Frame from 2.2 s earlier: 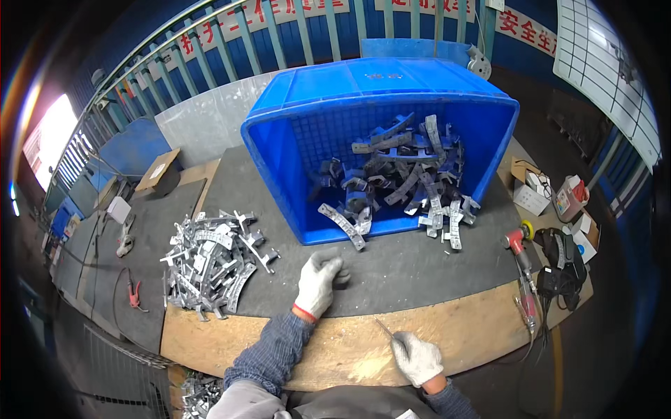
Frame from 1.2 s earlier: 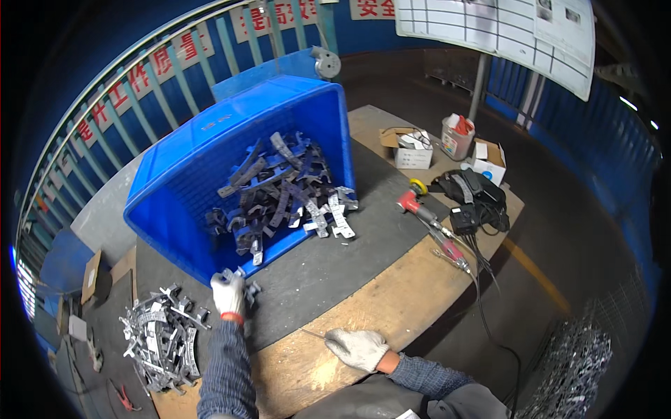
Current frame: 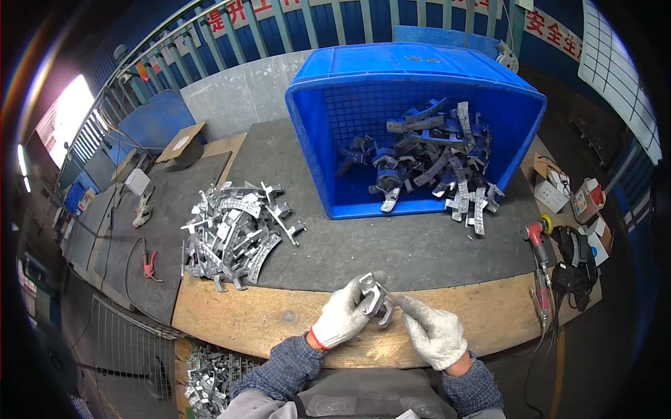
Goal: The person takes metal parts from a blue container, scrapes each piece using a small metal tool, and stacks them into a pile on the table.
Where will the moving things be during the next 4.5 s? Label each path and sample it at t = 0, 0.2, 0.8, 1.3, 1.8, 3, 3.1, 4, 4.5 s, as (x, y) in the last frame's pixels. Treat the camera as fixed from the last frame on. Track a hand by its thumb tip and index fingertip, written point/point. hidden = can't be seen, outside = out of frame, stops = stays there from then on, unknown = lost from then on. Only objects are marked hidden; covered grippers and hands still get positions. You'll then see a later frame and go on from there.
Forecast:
thin metal scraping tool: (389, 294) (388, 300) (390, 301) (392, 308) (393, 314) (396, 306) (397, 305) (400, 301) (416, 299)
curved metal bracket: (374, 299) (377, 303) (340, 277) (395, 323) (282, 244) (243, 171) stops
curved metal bracket: hidden hidden hidden hidden hidden hidden hidden (386, 241) (405, 266)
curved metal bracket: hidden hidden hidden hidden hidden hidden hidden (385, 211) (367, 218)
left hand: (373, 295)/(374, 281) (377, 303)/(380, 285) (335, 270)/(328, 252) (388, 327)/(395, 301) (280, 255)/(265, 236) (386, 187)/(383, 197) (382, 182)/(378, 191) (383, 251)/(383, 227) (381, 285)/(399, 260)
right hand: (406, 318)/(403, 298) (404, 319)/(398, 301) (406, 324)/(401, 305) (409, 314)/(407, 304) (404, 327)/(399, 318) (405, 319)/(405, 309) (406, 317)/(406, 308) (408, 316)/(408, 307) (425, 315)/(426, 307)

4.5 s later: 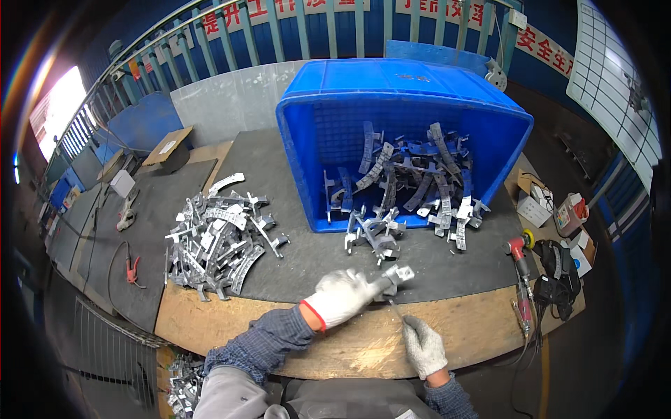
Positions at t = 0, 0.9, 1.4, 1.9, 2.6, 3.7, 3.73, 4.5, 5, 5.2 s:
thin metal scraping tool: (397, 312) (381, 310) (360, 322) (359, 318) hidden (405, 309) (404, 309) (362, 314) stops
curved metal bracket: (386, 281) (346, 291) (351, 315) (322, 293) (359, 331) hidden hidden hidden hidden hidden
curved metal bracket: (364, 284) (364, 303) (364, 303) (364, 303) (364, 303) (371, 310) (370, 310) (362, 327) (321, 295) (322, 304)
left hand: (363, 299)/(380, 275) (352, 300)/(357, 281) (353, 317)/(359, 293) (329, 296)/(326, 278) (363, 334)/(352, 301) (386, 301)/(367, 267) (383, 301)/(365, 267) (359, 334)/(369, 309) (316, 290)/(309, 275) (322, 299)/(312, 284)
right hand: (406, 328)/(407, 320) (395, 331)/(393, 315) (372, 337)/(365, 318) (380, 340)/(374, 321) (382, 336)/(384, 333) (410, 327)/(410, 324) (409, 328)/(409, 324) (378, 336)/(375, 318) (383, 342)/(380, 323) (378, 341)/(376, 324)

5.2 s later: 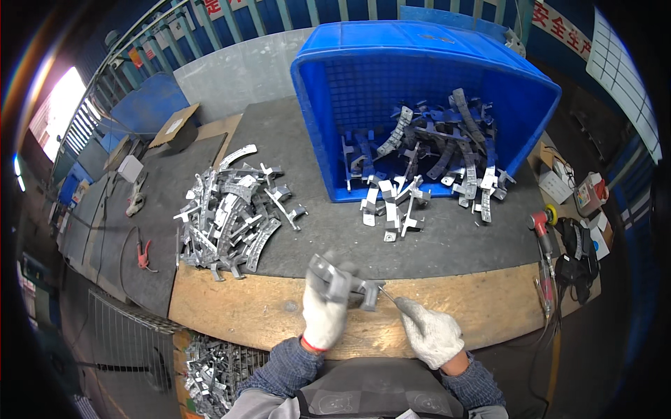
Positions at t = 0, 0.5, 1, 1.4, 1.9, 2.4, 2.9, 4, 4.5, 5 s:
thin metal scraping tool: (389, 295) (384, 305) (381, 312) (397, 311) (420, 288) (429, 281) (396, 284) (387, 294) (385, 295) (391, 299)
curved metal bracket: (346, 281) (387, 298) hidden hidden hidden hidden hidden hidden hidden hidden
curved metal bracket: (390, 211) (390, 211) (390, 211) (393, 209) (394, 221) (391, 250) (389, 280) (389, 291) (341, 266) (394, 306)
left hand: (345, 276)/(334, 259) (377, 308)/(379, 278) (263, 197)/(245, 177) (402, 204)/(388, 179) (407, 229)/(393, 198) (394, 254)/(385, 219) (382, 278)/(388, 257) (376, 298)/(387, 272) (339, 261)/(334, 248) (389, 309)/(383, 276)
right hand: (404, 319)/(402, 302) (397, 322)/(399, 316) (394, 325)/(396, 319) (407, 326)/(410, 318) (429, 306)/(431, 299) (438, 304)/(441, 291) (413, 307)/(409, 285) (401, 322)/(400, 297) (401, 319)/(396, 302) (402, 314)/(399, 315)

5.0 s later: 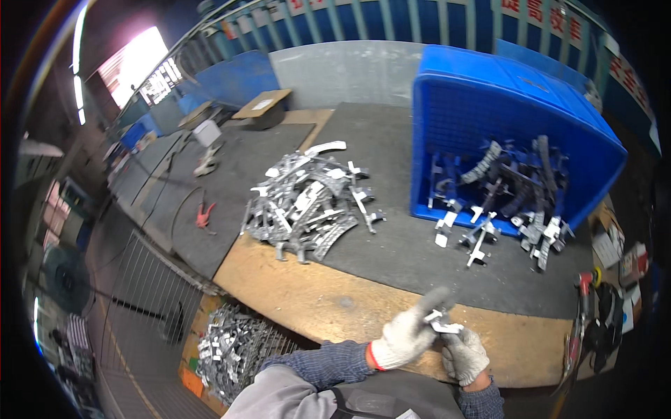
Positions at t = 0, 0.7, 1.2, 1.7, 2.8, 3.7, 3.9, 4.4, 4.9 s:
thin metal scraping tool: (441, 316) (444, 322) (436, 323) (474, 320) (452, 305) (445, 326) (444, 331) (436, 323) (458, 321)
curved metal bracket: (442, 323) (342, 231) (270, 165) stops
curved metal bracket: (479, 245) (479, 245) (479, 245) (476, 241) (417, 270) (454, 328) (375, 237) (307, 179) (307, 179)
curved metal bracket: (447, 224) (447, 224) (447, 224) (447, 224) (447, 224) (447, 224) (447, 224) (447, 224) (424, 269)
left hand: (438, 325)/(442, 292) (341, 248)/(336, 235) (462, 250)/(462, 224) (474, 247)/(482, 229) (422, 270)/(417, 253) (440, 323)/(457, 297) (374, 252)/(374, 234) (434, 236)/(430, 211) (411, 284)/(413, 274)
right hand: (445, 334)/(441, 334) (450, 340)/(449, 335) (443, 340)/(445, 333) (474, 341)/(477, 333) (461, 334)/(463, 313) (440, 333)/(434, 335) (451, 344)/(451, 341) (442, 340)/(445, 334) (462, 337)/(464, 332)

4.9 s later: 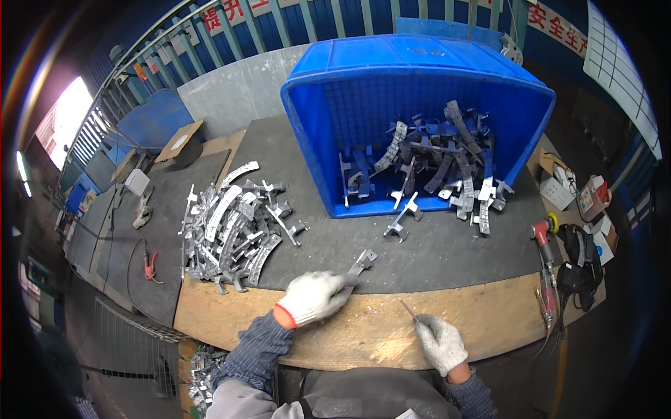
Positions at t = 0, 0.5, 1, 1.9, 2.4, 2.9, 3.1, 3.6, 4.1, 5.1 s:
thin metal scraping tool: (409, 311) (406, 298) (406, 290) (385, 302) (390, 305) (386, 313) (384, 316) (380, 322) (387, 322) (416, 287)
curved metal bracket: (356, 270) (356, 278) (364, 283) (385, 317) (342, 286) (401, 343) (387, 314) (212, 212) hidden hidden
curved metal bracket: (402, 216) (402, 216) (402, 216) (402, 216) (402, 216) (402, 216) (402, 216) (402, 216) (402, 216) (384, 265)
left hand: (348, 287)/(349, 277) (366, 277)/(361, 258) (377, 278)/(371, 265) (382, 317)/(389, 294) (340, 277)/(332, 258) (399, 335)/(404, 315) (386, 321)/(391, 295) (228, 224)/(206, 208) (388, 228)/(376, 201) (380, 272)/(382, 250)
right hand: (417, 326)/(420, 320) (416, 317)/(419, 309) (416, 312)/(419, 298) (403, 323)/(398, 307) (406, 328)/(401, 312) (399, 327)/(396, 322) (396, 336)/(398, 332) (394, 337)/(393, 331) (401, 334)/(401, 328) (426, 310)/(424, 293)

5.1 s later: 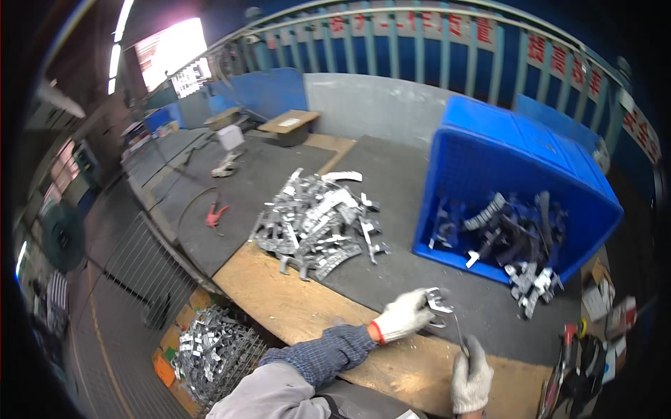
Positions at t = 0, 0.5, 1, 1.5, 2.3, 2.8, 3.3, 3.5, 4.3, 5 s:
thin metal scraping tool: (459, 332) (427, 325) (426, 327) (423, 330) (421, 350) (415, 350) (424, 356) (428, 353) (433, 354) (438, 353)
curved metal bracket: (437, 307) (425, 320) (427, 327) (397, 294) (391, 270) hidden hidden hidden hidden hidden
curved metal bracket: hidden (448, 220) (448, 220) (448, 220) (448, 220) (448, 220) (456, 220) (468, 253) (467, 296) (430, 295)
curved metal bracket: hidden (432, 222) (432, 222) (432, 222) (432, 222) (432, 222) (439, 219) (460, 244) (456, 273) (447, 293)
left hand: (433, 311)/(441, 293) (424, 324)/(433, 309) (419, 326)/(426, 307) (399, 291)/(399, 275) (379, 283)/(390, 264) (417, 236)/(413, 214) (453, 236)/(437, 224) (469, 268)/(449, 236) (466, 313)/(472, 283) (432, 305)/(432, 278)
right hand: (460, 354)/(463, 340) (433, 355)/(437, 332) (435, 352)/(435, 335) (430, 356)/(431, 340) (430, 365)/(429, 360) (421, 365)/(424, 361) (427, 373)/(428, 365) (431, 369)/(432, 361) (434, 371)/(439, 365) (438, 371)/(443, 364)

